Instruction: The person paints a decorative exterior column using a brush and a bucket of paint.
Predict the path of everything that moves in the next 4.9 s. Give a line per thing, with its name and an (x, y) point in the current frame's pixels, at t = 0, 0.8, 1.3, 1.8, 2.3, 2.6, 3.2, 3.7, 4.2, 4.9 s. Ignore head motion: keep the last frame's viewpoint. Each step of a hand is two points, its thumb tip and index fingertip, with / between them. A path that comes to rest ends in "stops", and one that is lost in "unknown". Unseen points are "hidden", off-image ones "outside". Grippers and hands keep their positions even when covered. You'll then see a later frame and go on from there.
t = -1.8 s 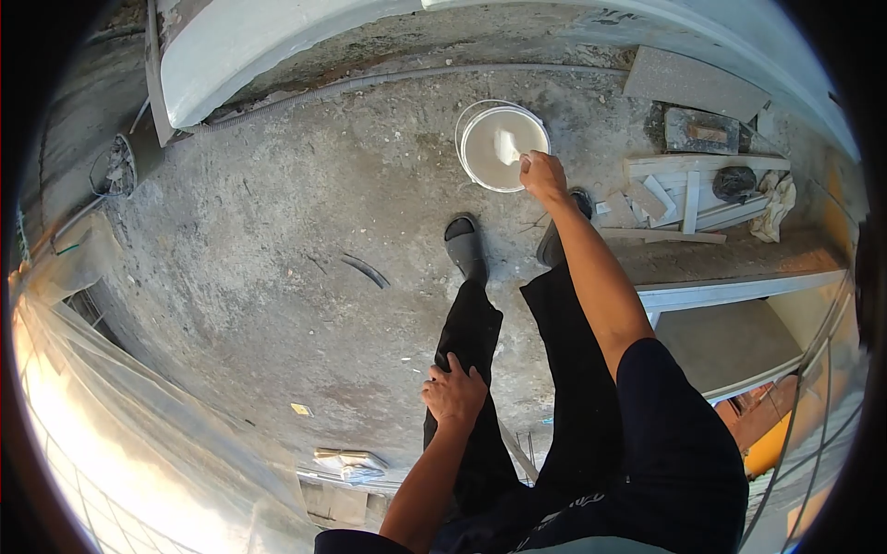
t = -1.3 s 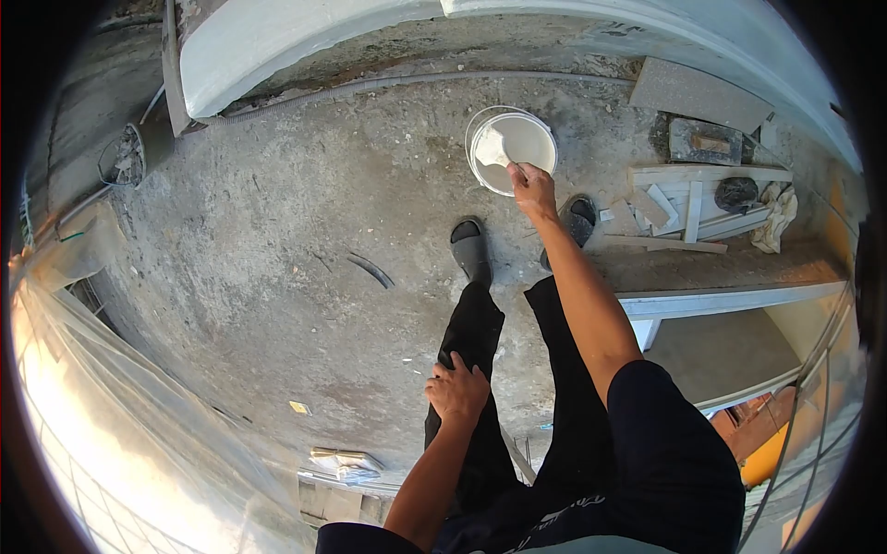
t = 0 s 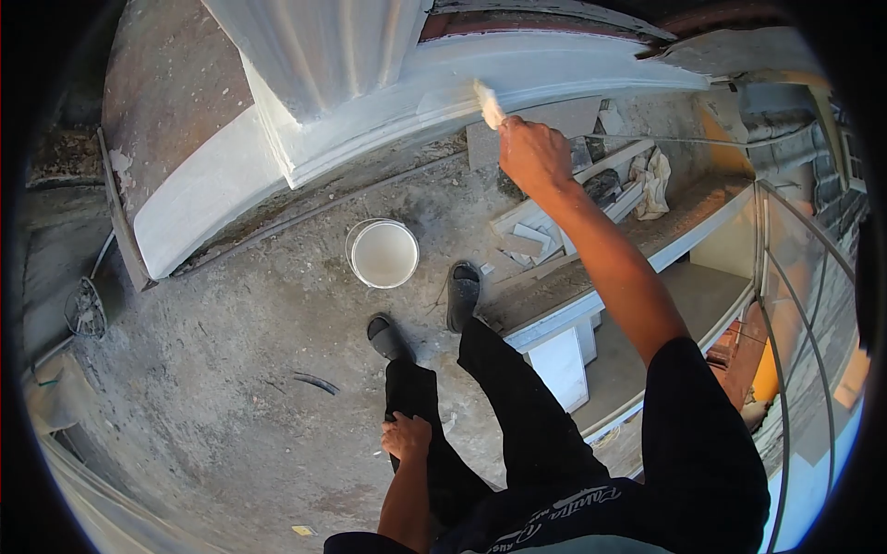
wide paintbrush with pale handle: (492, 111) (560, 95) (334, 155) (562, 85) (298, 167) (558, 114) (462, 160) (464, 119) (382, 124) (333, 143)
left hand: (416, 419)/(396, 420) (414, 419)/(393, 417) (415, 418)/(396, 418) (414, 417)/(396, 418) (413, 419)/(396, 419) (413, 418)/(395, 418) (413, 419)/(396, 419) (409, 419)/(393, 421) (400, 418)/(386, 419) (393, 424)/(382, 424)
right hand: (503, 130)/(516, 135) (569, 108)/(576, 115) (367, 171)/(381, 173) (574, 99)/(581, 103) (335, 181)/(344, 180) (572, 120)/(582, 128) (497, 175)/(506, 178) (488, 133)/(497, 132) (408, 121)/(422, 120) (353, 160)/(346, 174)

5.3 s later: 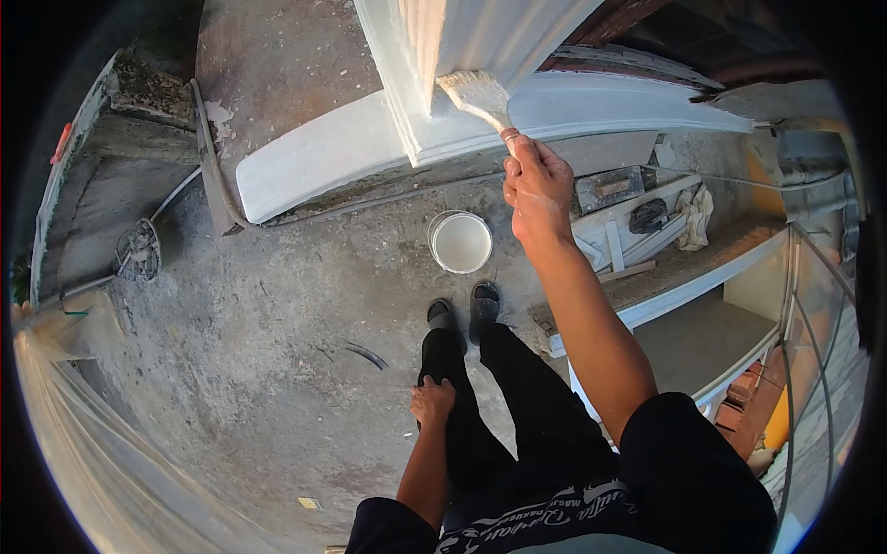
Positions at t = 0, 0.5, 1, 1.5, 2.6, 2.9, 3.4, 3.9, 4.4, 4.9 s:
wide paintbrush with pale handle: (489, 107) (537, 121) (382, 169) (368, 83) (404, 155) (329, 15) (410, 195) (316, 152) (322, 116) (324, 85)
left hand: (445, 382)/(427, 381) (381, 392)/(360, 373) (344, 395)/(331, 373) (304, 378)/(293, 350) (267, 336)/(266, 314) (264, 337)/(264, 316) (266, 338)/(266, 318) (268, 346)/(267, 325) stops
right hand: (517, 135)/(500, 142) (541, 140)/(529, 149) (389, 195)/(391, 197) (373, 108)/(381, 101) (400, 168)/(410, 161) (330, 42)/(333, 36) (405, 223)/(414, 221) (303, 192)/(314, 172) (305, 154)/(312, 149) (309, 122)/(313, 123)

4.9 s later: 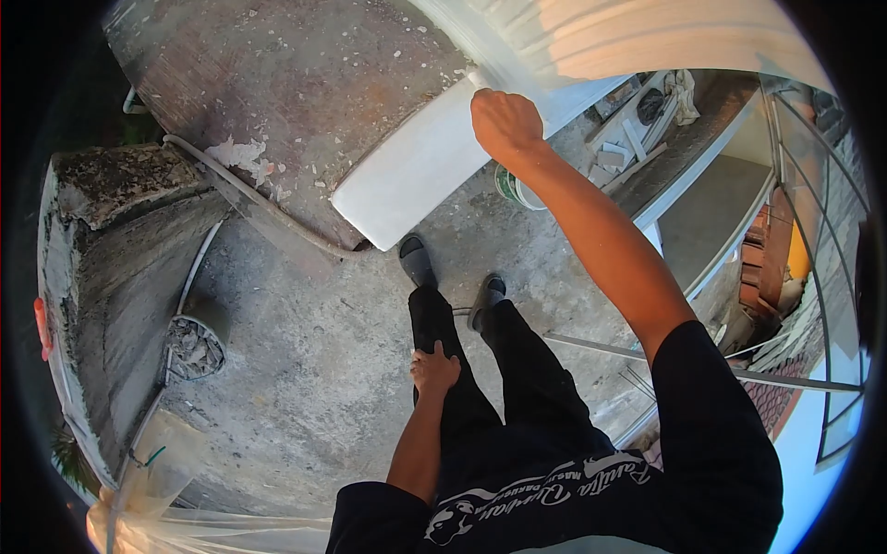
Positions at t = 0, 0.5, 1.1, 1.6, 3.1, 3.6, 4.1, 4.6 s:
wide paintbrush with pale handle: (478, 82) (391, 221) (409, 243) (528, 107) (522, 128) (400, 200) (308, 274) (453, 160)
right hand: (476, 127)/(479, 127) (425, 222)/(422, 218) (434, 277)/(426, 251) (538, 125)/(544, 126) (521, 171)/(523, 169) (436, 230)/(433, 218) (349, 296)/(345, 281) (454, 207)/(456, 204)

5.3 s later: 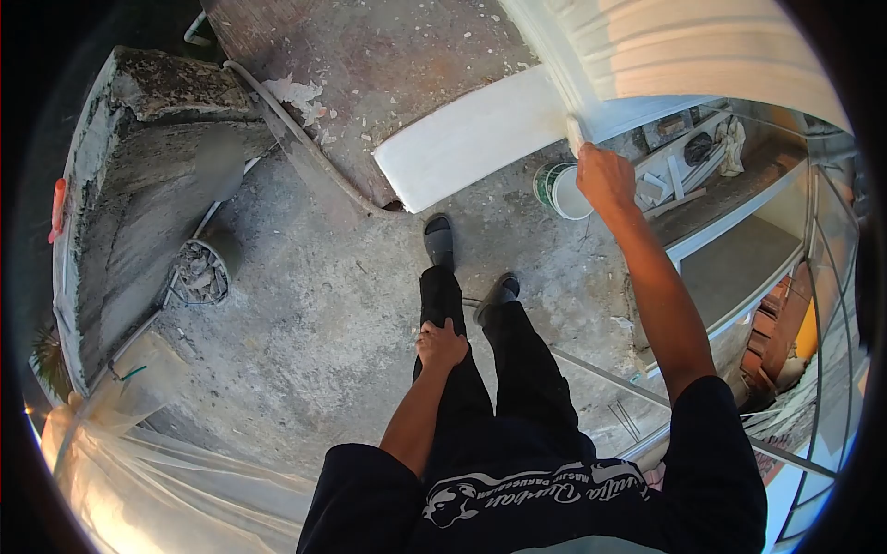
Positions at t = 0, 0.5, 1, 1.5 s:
wide paintbrush with pale handle: (575, 137) (447, 161) (362, 208) (388, 227)
right hand: (575, 160)/(580, 162) (475, 165)/(478, 165) (386, 234)/(383, 220) (409, 268)/(406, 244)

